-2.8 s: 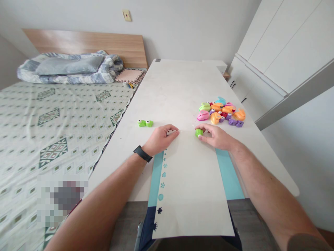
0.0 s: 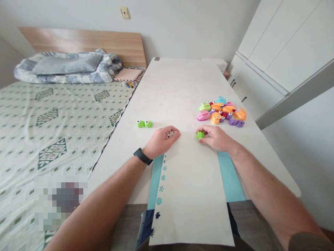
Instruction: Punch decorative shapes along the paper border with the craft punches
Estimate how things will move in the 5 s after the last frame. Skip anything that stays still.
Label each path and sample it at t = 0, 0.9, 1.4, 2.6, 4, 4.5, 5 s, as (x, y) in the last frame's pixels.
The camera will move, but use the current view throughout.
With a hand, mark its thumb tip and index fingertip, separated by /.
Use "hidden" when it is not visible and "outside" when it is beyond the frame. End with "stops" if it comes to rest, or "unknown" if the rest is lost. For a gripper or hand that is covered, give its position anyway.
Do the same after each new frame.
left hand: (180, 134)/(179, 135) (181, 134)/(180, 135) (180, 133)/(180, 134) (181, 134)/(180, 135) (202, 143)/(199, 133) stops

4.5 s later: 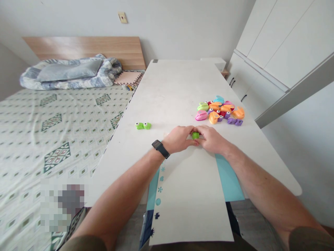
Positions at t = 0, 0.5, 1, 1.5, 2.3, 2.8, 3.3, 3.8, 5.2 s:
green frog-shaped craft punch: (196, 135) (195, 136) (196, 131) (197, 126) (197, 126) (196, 126) (198, 125) (196, 123) (146, 127)
white paper sheet with punched border: (190, 185) (190, 186) (190, 185) (189, 187) (189, 189) (189, 189) (189, 189) (189, 189) (186, 194)
left hand: (199, 143)/(197, 135) (199, 145)/(196, 133) (180, 135)/(180, 136) (176, 137)/(178, 138) (177, 139)/(178, 140) stops
right hand: (196, 140)/(191, 135) (195, 141)/(189, 135) (195, 137)/(192, 129) (198, 125)/(196, 126) (196, 128)/(195, 126) (196, 127)/(195, 127) (197, 125)/(197, 125) (196, 123)/(195, 123) (143, 124)/(149, 124)

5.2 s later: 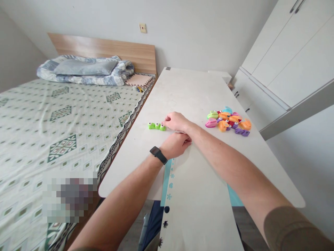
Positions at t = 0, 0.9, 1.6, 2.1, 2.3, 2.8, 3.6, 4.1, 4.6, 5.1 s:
purple craft punch: hidden (235, 127) (240, 124) (221, 131) (218, 131) (210, 138) (209, 141) stops
white paper sheet with punched border: (199, 193) (198, 187) stops
right hand: (161, 124)/(166, 125) (230, 127)/(230, 124) (234, 125)/(237, 122) (223, 135)/(219, 126) (220, 134)/(216, 127) (211, 142)/(207, 135) (210, 145)/(205, 137) (209, 146)/(205, 139) (209, 145)/(205, 140) (209, 146)/(206, 142)

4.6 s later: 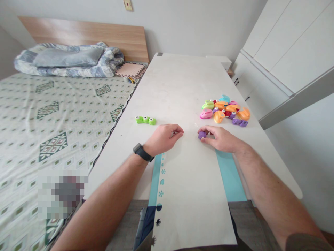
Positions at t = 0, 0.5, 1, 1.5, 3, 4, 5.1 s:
purple craft punch: (202, 135) (202, 135) (201, 134) (200, 135) (205, 126) (195, 120) (185, 116)
left hand: (182, 134)/(183, 135) (182, 134)/(184, 136) (193, 138)/(188, 122) (206, 143)/(201, 133) (189, 134)/(189, 135) (187, 137)/(187, 137) (187, 137)/(186, 138)
right hand: (202, 140)/(198, 134) (202, 140)/(199, 135) (202, 139)/(198, 134) (202, 140)/(197, 135) (204, 131)/(201, 126) (191, 120)/(193, 121) (179, 120)/(180, 119)

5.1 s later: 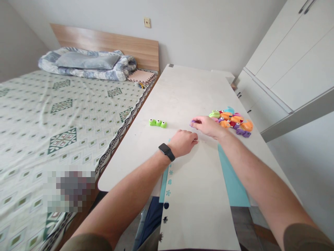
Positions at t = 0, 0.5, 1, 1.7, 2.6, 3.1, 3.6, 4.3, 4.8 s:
purple craft punch: (195, 123) (169, 126) (166, 124) stops
purple craft punch: (240, 132) (240, 132) (240, 132) (240, 132) (241, 133) (241, 135) (242, 125) (220, 131) (214, 135)
right hand: (190, 125)/(190, 125) (166, 125)/(169, 125) (172, 119)/(171, 119) (248, 123)/(247, 121) (239, 136)/(241, 132) (238, 137)/(238, 131) (241, 124)/(237, 122) (222, 134)/(219, 127) (213, 139)/(211, 133)

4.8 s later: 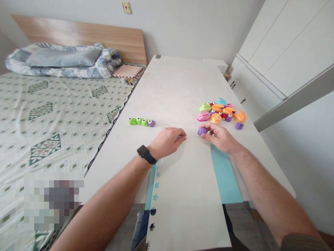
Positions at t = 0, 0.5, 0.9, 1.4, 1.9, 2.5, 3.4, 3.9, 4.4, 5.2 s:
purple craft punch: (202, 131) (202, 132) (202, 133) (200, 135) (200, 136) (200, 137) stops
left hand: (185, 138)/(186, 138) (185, 137)/(186, 139) (184, 136)/(185, 138) (184, 136)/(185, 138) (184, 137)/(185, 139) (185, 137)/(186, 139) (192, 143)/(188, 136) (203, 147)/(200, 137) (202, 147)/(199, 139) (202, 147)/(198, 140)
right hand: (201, 136)/(200, 129) (201, 137)/(200, 130) (200, 137)/(199, 131) (199, 140)/(197, 133) (199, 142)/(196, 133) (199, 142)/(197, 136) (199, 142)/(197, 138) (199, 143)/(194, 136) stops

